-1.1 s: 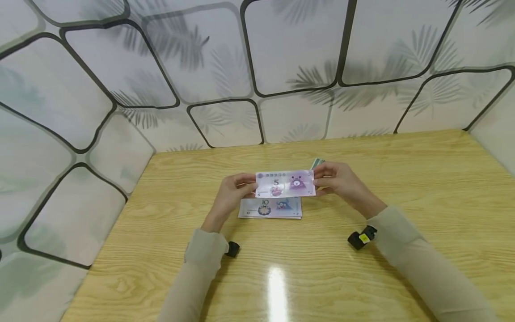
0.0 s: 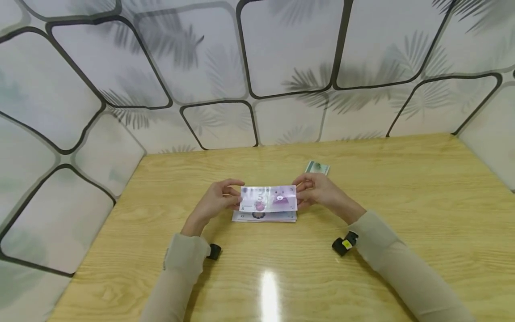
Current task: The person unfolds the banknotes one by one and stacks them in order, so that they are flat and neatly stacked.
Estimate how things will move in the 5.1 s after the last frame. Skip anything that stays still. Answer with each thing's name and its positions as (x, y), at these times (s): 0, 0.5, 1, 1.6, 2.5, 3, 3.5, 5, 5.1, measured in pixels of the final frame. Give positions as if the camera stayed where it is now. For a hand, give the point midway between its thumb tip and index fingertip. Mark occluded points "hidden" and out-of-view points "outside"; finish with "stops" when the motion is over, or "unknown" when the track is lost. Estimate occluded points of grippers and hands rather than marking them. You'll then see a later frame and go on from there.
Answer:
purple 5 banknote: (269, 199) (265, 206) (280, 203) stops
left hand: (243, 192) (239, 194) (244, 176) (268, 166) (293, 167) (304, 167) (308, 169) (300, 157) (299, 157)
right hand: (294, 191) (296, 195) (321, 174) (331, 166) (331, 165) (330, 164) (327, 164) stops

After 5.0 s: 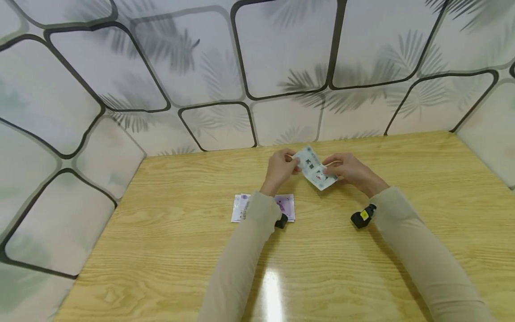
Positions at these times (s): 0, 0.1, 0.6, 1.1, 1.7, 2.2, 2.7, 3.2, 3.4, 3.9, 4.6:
pale green banknote: (315, 169) (313, 167) (312, 168) (308, 167) (303, 166) (300, 166) (297, 168) (293, 170) (291, 170) (289, 172) (282, 179)
left hand: (298, 157) (296, 158) (290, 156) (285, 159) (277, 160) (274, 163) (271, 164) (267, 167) (266, 167) (263, 170) (255, 177)
right hand: (322, 166) (323, 167) (324, 165) (326, 163) (324, 160) (322, 160) (320, 161) (317, 163) (316, 164) (312, 166) (305, 174)

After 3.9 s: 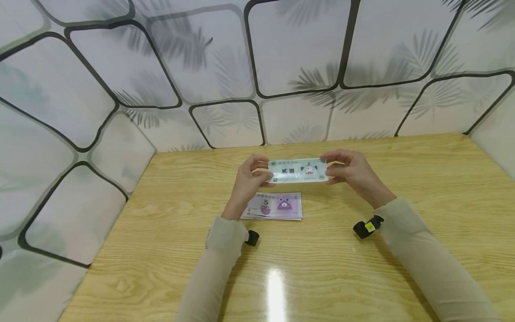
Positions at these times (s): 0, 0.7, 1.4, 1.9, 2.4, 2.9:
pale green banknote: (297, 171) (290, 177) (284, 184) (281, 186) (278, 191) (276, 199)
left hand: (271, 168) (264, 174) (258, 180) (255, 183) (252, 186) (251, 191)
right hand: (321, 166) (314, 173) (309, 178) (306, 181) (302, 185) (300, 193)

